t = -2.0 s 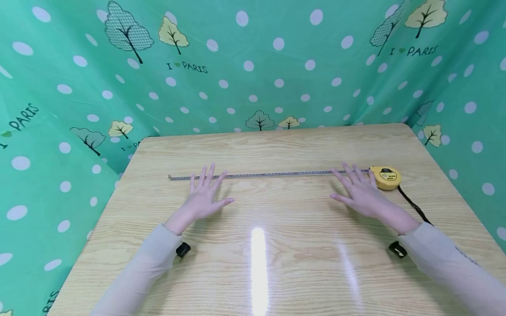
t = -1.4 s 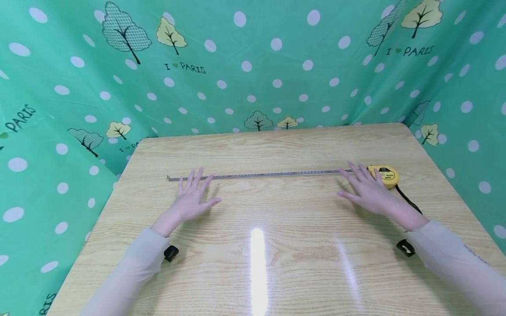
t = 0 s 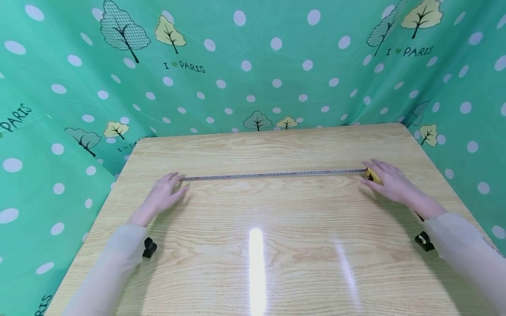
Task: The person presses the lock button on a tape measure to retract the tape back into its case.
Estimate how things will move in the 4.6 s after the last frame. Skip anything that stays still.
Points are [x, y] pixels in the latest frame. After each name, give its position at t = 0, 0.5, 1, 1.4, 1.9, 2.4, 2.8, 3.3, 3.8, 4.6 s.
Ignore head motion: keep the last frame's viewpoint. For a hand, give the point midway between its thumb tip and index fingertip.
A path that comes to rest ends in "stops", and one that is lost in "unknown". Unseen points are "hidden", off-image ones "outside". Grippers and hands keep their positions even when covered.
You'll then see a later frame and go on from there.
left hand: [181, 181] [174, 177] [169, 176] [170, 177] [171, 179] [171, 180] [171, 180] [164, 180] [158, 181] [151, 183]
right hand: [362, 172] [367, 171] [371, 172] [372, 173] [372, 176] [375, 177] [376, 179] [378, 178] [380, 178] [379, 182]

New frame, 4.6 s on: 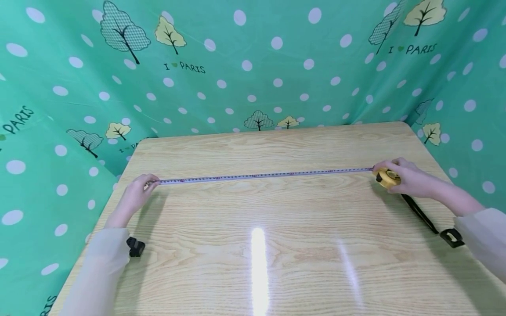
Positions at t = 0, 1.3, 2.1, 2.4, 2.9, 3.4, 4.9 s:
yellow tape measure: [387, 177] [387, 178] [381, 176] [379, 178] [376, 177] [374, 177] [370, 178]
left hand: [153, 184] [152, 184] [158, 184] [159, 184] [163, 184] [168, 184] [178, 183]
right hand: [382, 181] [382, 188] [376, 187] [373, 184] [370, 180] [368, 179] [365, 181]

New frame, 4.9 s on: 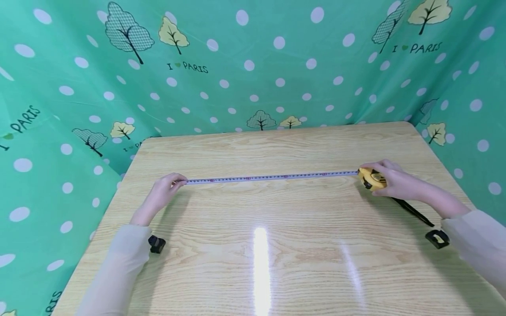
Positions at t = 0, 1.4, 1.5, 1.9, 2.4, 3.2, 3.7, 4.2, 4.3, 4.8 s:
yellow tape measure: [372, 178] [368, 178] [367, 178] [365, 178] [363, 179] [359, 179] [357, 180] [355, 180] stops
left hand: [181, 182] [190, 183] [190, 183] [192, 182] [195, 183] [199, 181] [205, 181] [208, 179] [209, 179] [213, 179]
right hand: [368, 181] [362, 180] [363, 180] [360, 180] [357, 181] [354, 181] [352, 182] [350, 182] stops

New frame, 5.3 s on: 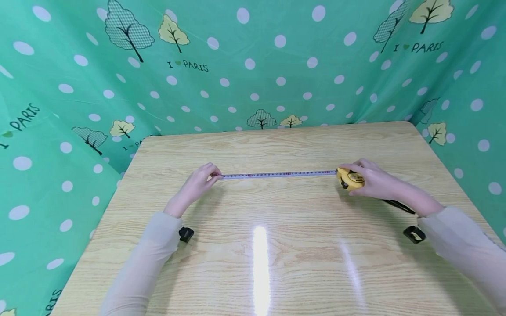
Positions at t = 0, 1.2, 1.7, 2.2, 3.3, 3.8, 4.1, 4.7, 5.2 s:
yellow tape measure: [350, 179] [343, 180] [342, 180] [339, 181] [333, 181] [331, 181] [329, 180] [327, 180] [324, 181]
left hand: [217, 178] [221, 180] [224, 180] [227, 180] [234, 180] [237, 179] [239, 179] [245, 179] [250, 179]

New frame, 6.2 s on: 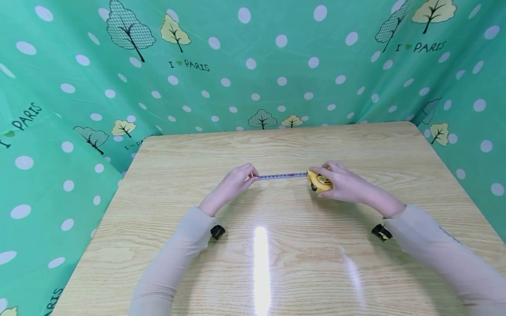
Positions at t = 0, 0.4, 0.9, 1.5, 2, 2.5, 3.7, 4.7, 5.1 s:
yellow tape measure: [319, 181] [316, 182] [313, 182] [311, 183] [307, 183] [305, 183] [299, 185] [304, 186] [306, 186]
left hand: [256, 179] [260, 180] [264, 180] [267, 181] [269, 182] [270, 181] [273, 181] [262, 178] [256, 180]
right hand: [313, 183] [309, 183] [306, 183] [305, 184] [300, 185] [298, 186] unknown

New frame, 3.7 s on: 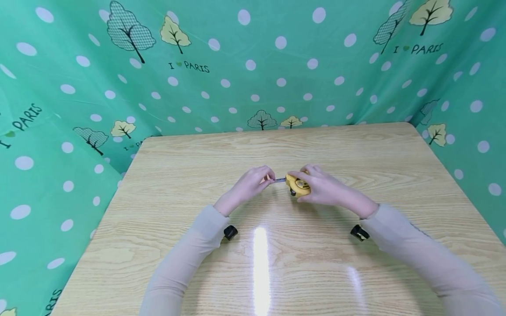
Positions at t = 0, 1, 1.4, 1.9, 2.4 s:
left hand: [272, 182] [262, 179] [255, 180] [246, 181] [244, 183]

